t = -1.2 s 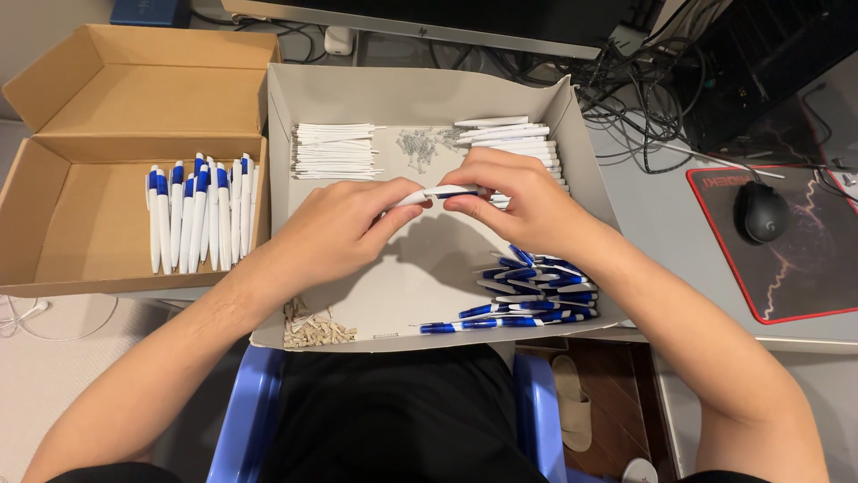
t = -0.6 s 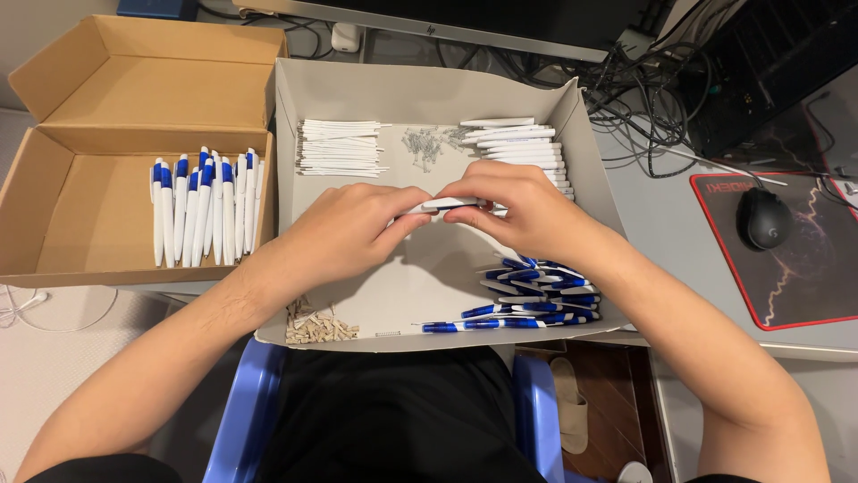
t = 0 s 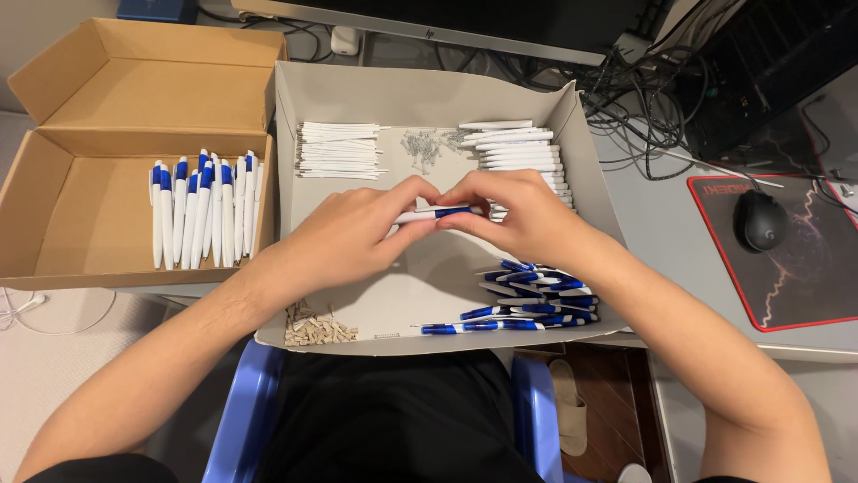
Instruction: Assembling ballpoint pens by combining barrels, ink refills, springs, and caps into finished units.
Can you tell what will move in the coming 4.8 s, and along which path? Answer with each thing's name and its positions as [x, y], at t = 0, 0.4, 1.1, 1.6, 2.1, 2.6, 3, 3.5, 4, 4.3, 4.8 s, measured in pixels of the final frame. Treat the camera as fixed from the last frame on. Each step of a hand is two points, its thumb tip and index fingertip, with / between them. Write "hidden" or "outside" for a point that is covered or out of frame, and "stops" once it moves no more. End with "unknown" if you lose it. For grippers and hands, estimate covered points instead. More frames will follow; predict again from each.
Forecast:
white ballpoint pen with blue cap: [429, 213] [424, 210] [425, 216] [427, 234] [427, 239] [428, 239] [432, 246] [430, 241] [432, 245] [428, 246] [430, 239]
left hand: [429, 229]/[433, 214] [424, 219]/[420, 228] [422, 212]/[414, 236] [427, 247]/[429, 233] [429, 250]/[420, 244] [430, 247]/[422, 240] [438, 259]/[435, 241] [431, 252]/[419, 247] [430, 253]/[421, 249] [421, 245]/[407, 251] [423, 250]/[416, 244]
right hand: [442, 223]/[443, 206] [455, 210]/[431, 202] [453, 232]/[448, 205] [463, 224]/[466, 245] [452, 245]/[468, 251] [450, 262]/[460, 247] [457, 243]/[481, 256] [453, 249]/[462, 249] [450, 255]/[492, 255] [451, 254]/[460, 246] [449, 249]/[468, 244]

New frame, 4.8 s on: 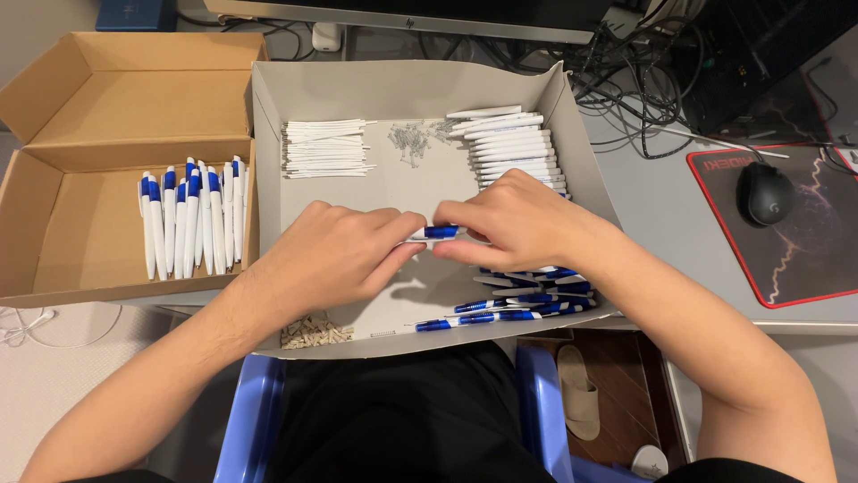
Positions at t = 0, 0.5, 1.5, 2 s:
left hand: [410, 246]/[403, 240] [415, 245]/[421, 230] [405, 237]/[426, 210] [411, 243]/[407, 235]
right hand: [436, 243]/[457, 237] [443, 230]/[475, 238] [439, 236]/[449, 233] [436, 235]/[452, 231]

